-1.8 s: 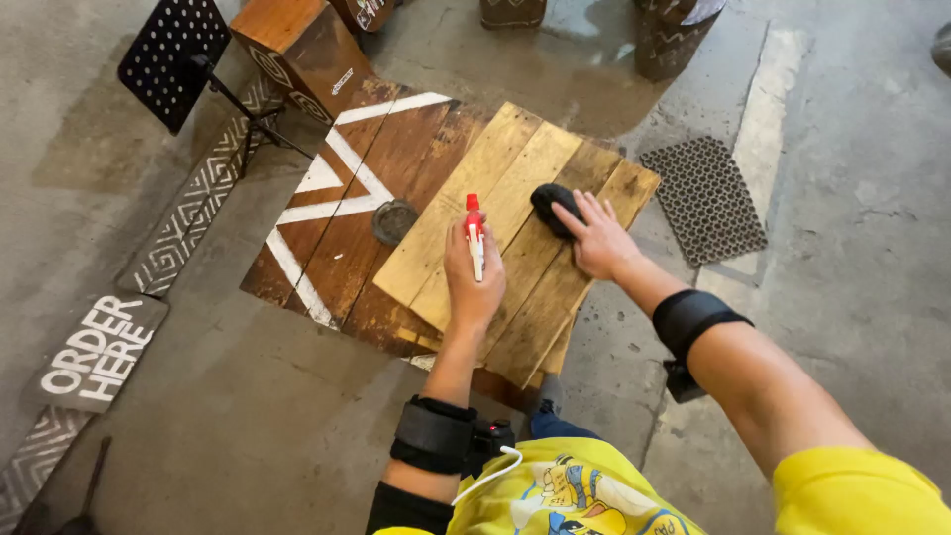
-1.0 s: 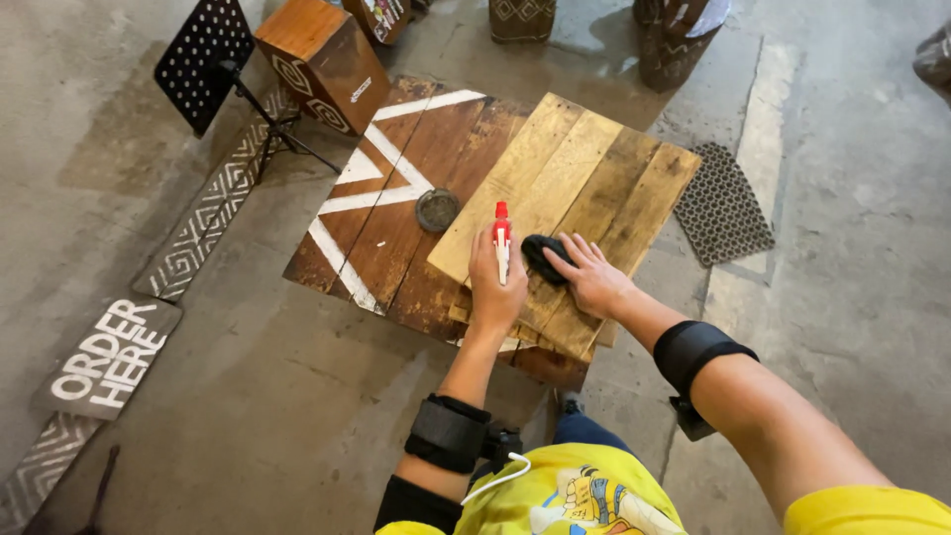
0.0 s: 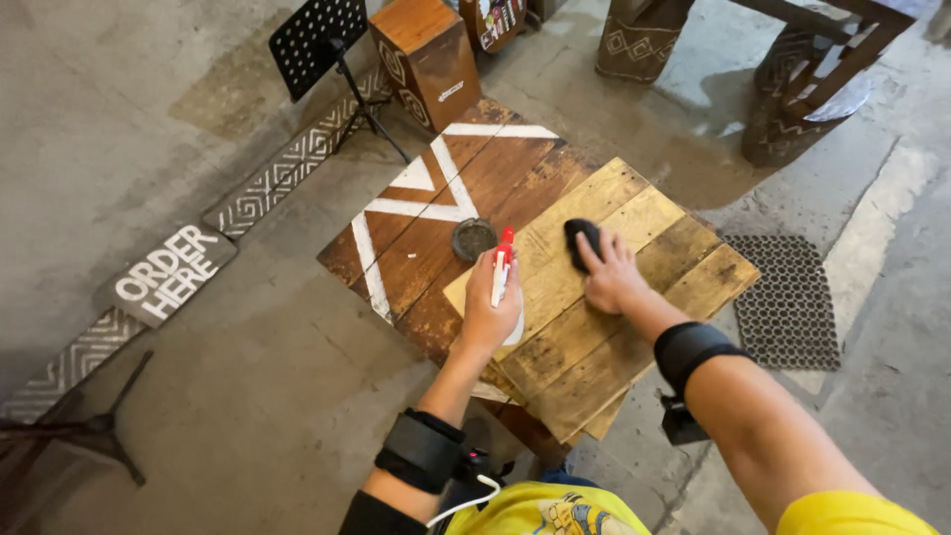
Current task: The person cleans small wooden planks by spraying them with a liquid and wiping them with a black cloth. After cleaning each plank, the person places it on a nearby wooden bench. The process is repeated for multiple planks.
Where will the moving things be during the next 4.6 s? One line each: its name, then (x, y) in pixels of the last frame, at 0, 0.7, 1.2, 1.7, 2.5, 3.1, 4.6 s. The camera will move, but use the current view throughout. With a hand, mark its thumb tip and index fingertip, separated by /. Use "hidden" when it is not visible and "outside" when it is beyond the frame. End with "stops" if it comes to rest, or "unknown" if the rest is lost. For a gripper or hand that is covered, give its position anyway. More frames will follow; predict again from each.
white spray bottle with red nozzle: (505, 293) (438, 266) (388, 297) (395, 319) (469, 352) (449, 393) (547, 382)
black cloth: (582, 242) (517, 259) (537, 229) (455, 315) (592, 241) (493, 333) (627, 312)
left hand: (513, 264)/(512, 253) (457, 245)/(458, 235) (406, 280)/(407, 269) (410, 297)/(411, 284) (473, 322)/(471, 310) (459, 366)/(455, 352) (554, 353)/(552, 340)
right hand: (589, 279)/(579, 233) (532, 293)/(522, 246) (538, 263)/(542, 220) (467, 341)/(437, 308) (598, 277)/(591, 236) (520, 367)/(490, 333) (654, 352)/(630, 307)

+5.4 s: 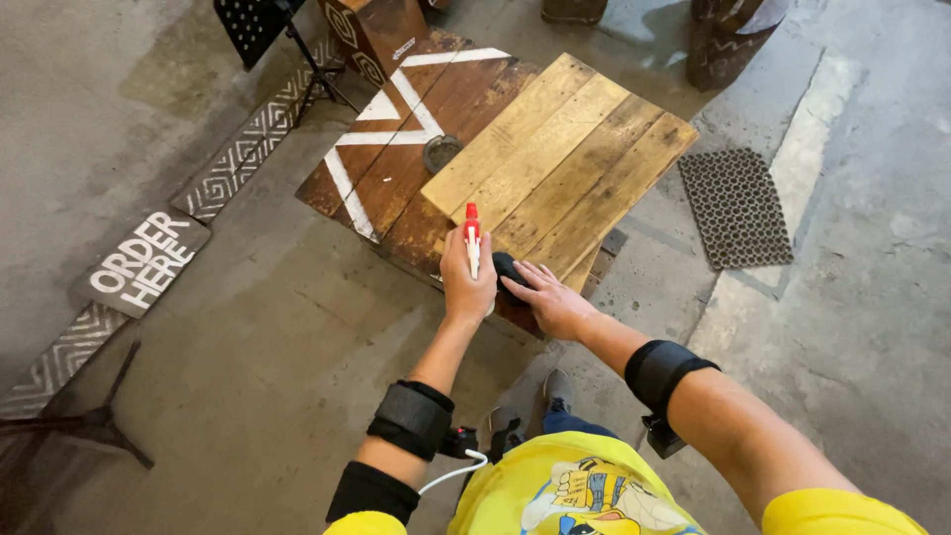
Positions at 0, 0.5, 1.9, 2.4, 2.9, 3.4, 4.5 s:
white spray bottle with red nozzle: (475, 262) (475, 261) (406, 190) (419, 195) (411, 190) (401, 188) (391, 189)
black cloth: (508, 276) (511, 226) (375, 134) (381, 145) (374, 140) (381, 145) (376, 151)
left hand: (485, 234)/(479, 229) (489, 237)/(474, 223) (392, 180)/(381, 161) (402, 183)/(399, 181) (398, 178)/(393, 170) (391, 180)/(337, 140) (473, 229)/(423, 215)
right hand: (542, 309)/(504, 278) (525, 224)/(522, 201) (370, 139)/(359, 105) (368, 152)/(360, 116) (361, 153)/(344, 113) (363, 159)/(354, 109) (562, 200)/(587, 179)

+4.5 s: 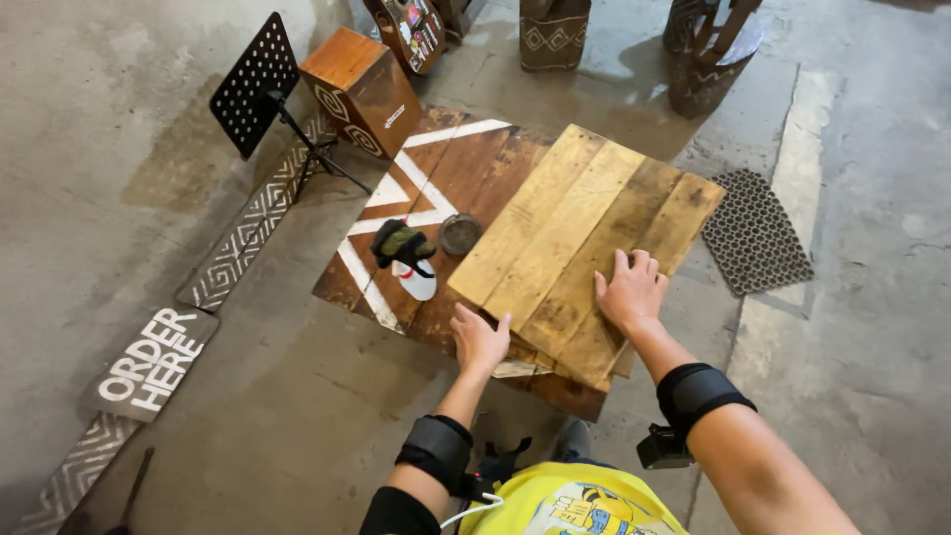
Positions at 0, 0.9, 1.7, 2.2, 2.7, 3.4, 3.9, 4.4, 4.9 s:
light wooden plank board: (585, 250) (588, 252) (612, 242) (689, 202) (773, 145) (789, 41) (820, 8) outside outside
left hand: (508, 316)/(453, 305) (537, 311)/(520, 328) (564, 309)/(544, 296) (664, 292)/(634, 277) (735, 204)/(705, 193) (747, 77)/(725, 81) (778, 27)/(756, 32) outside outside
right hand: (596, 278)/(617, 253) (640, 274)/(674, 289) (684, 259)/(697, 283) (772, 237)/(799, 256) (851, 174)/(862, 204) (850, 69)/(852, 88) (877, 25)/(877, 50) outside outside

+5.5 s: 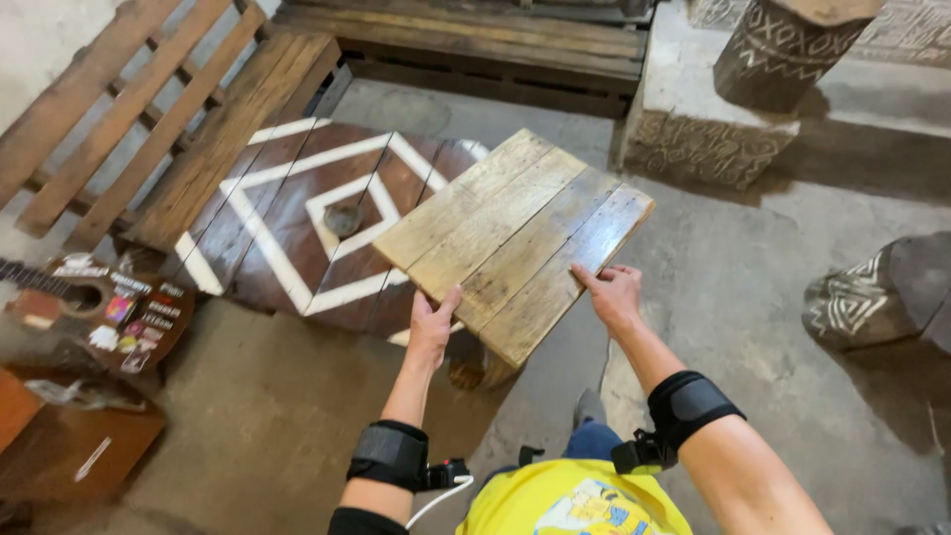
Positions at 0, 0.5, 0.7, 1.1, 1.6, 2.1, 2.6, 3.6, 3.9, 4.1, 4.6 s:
light wooden plank board: (514, 241) (599, 160) (601, 146) (588, 98) (601, 21) outside outside outside outside outside outside
left hand: (457, 289)/(447, 277) (555, 204)/(539, 204) (561, 184)/(543, 183) (551, 128)/(536, 129) (567, 47)/(552, 57) outside outside outside outside outside outside
right hand: (577, 266)/(592, 279) (655, 187)/(664, 203) (656, 170)/(666, 186) (638, 121)/(651, 137) (646, 43)/(655, 63) outside outside outside outside outside outside

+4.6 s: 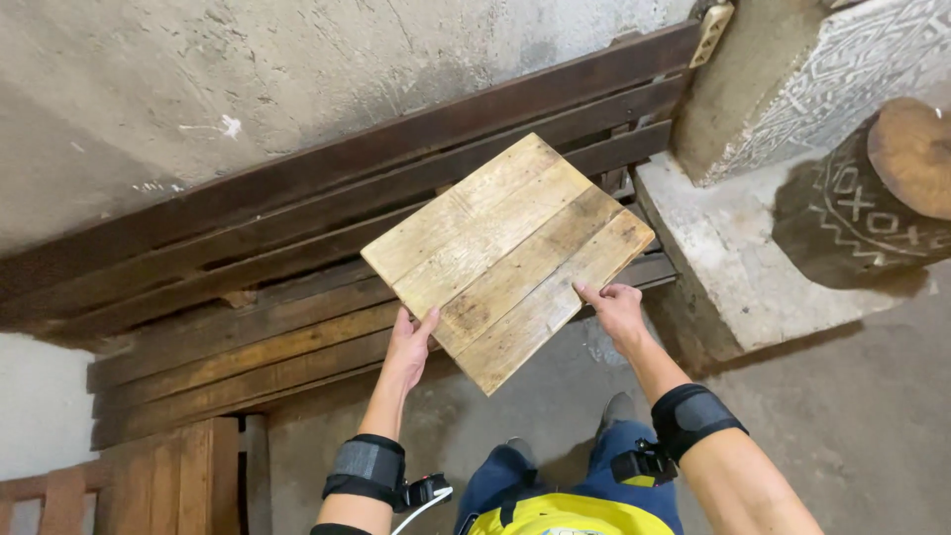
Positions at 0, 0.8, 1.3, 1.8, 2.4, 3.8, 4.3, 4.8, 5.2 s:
light wooden plank board: (508, 259) (573, 289) (590, 302) (584, 311) (587, 312) (582, 303) (554, 323) stops
left hand: (435, 309)/(428, 296) (512, 310)/(508, 300) (543, 312)/(539, 303) (539, 317)/(534, 310) (534, 322)/(524, 311) (524, 332)/(512, 319) (517, 341)/(504, 323) (518, 377)/(503, 352) (569, 453)/(542, 432)
right hand: (577, 287)/(591, 305) (618, 327)/(625, 343) (624, 337)/(627, 350) (613, 341)/(618, 354) (607, 345)/(610, 353) (611, 334)/(620, 343) (605, 330)/(617, 320) (599, 365)/(603, 345) (648, 411)/(644, 383)

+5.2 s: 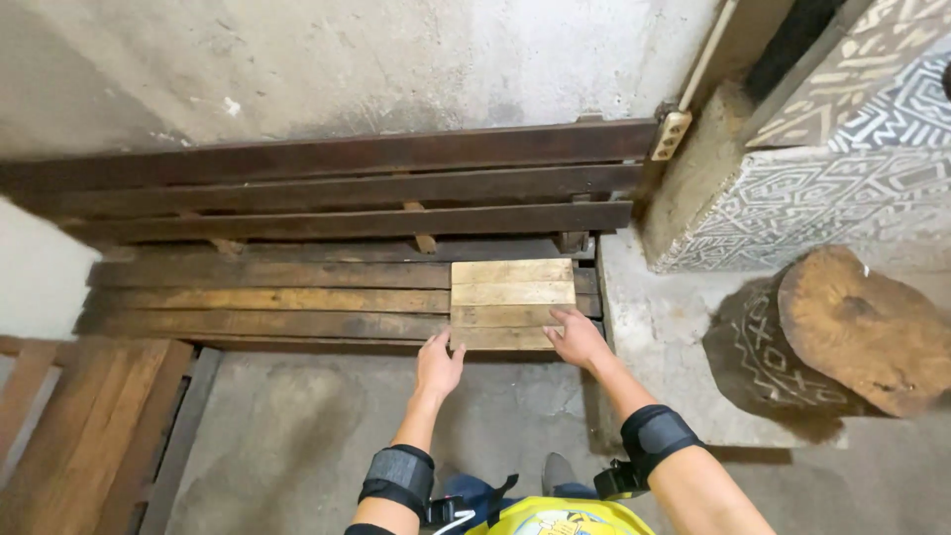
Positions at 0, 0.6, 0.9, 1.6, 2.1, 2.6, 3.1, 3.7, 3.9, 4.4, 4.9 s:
left hand: (464, 344)/(448, 325) (520, 404)/(495, 379) (561, 474)/(535, 442) outside outside outside outside outside outside outside unknown
right hand: (547, 329)/(554, 308) (569, 371)/(574, 343) (593, 434)/(595, 401) outside outside outside outside outside outside outside unknown

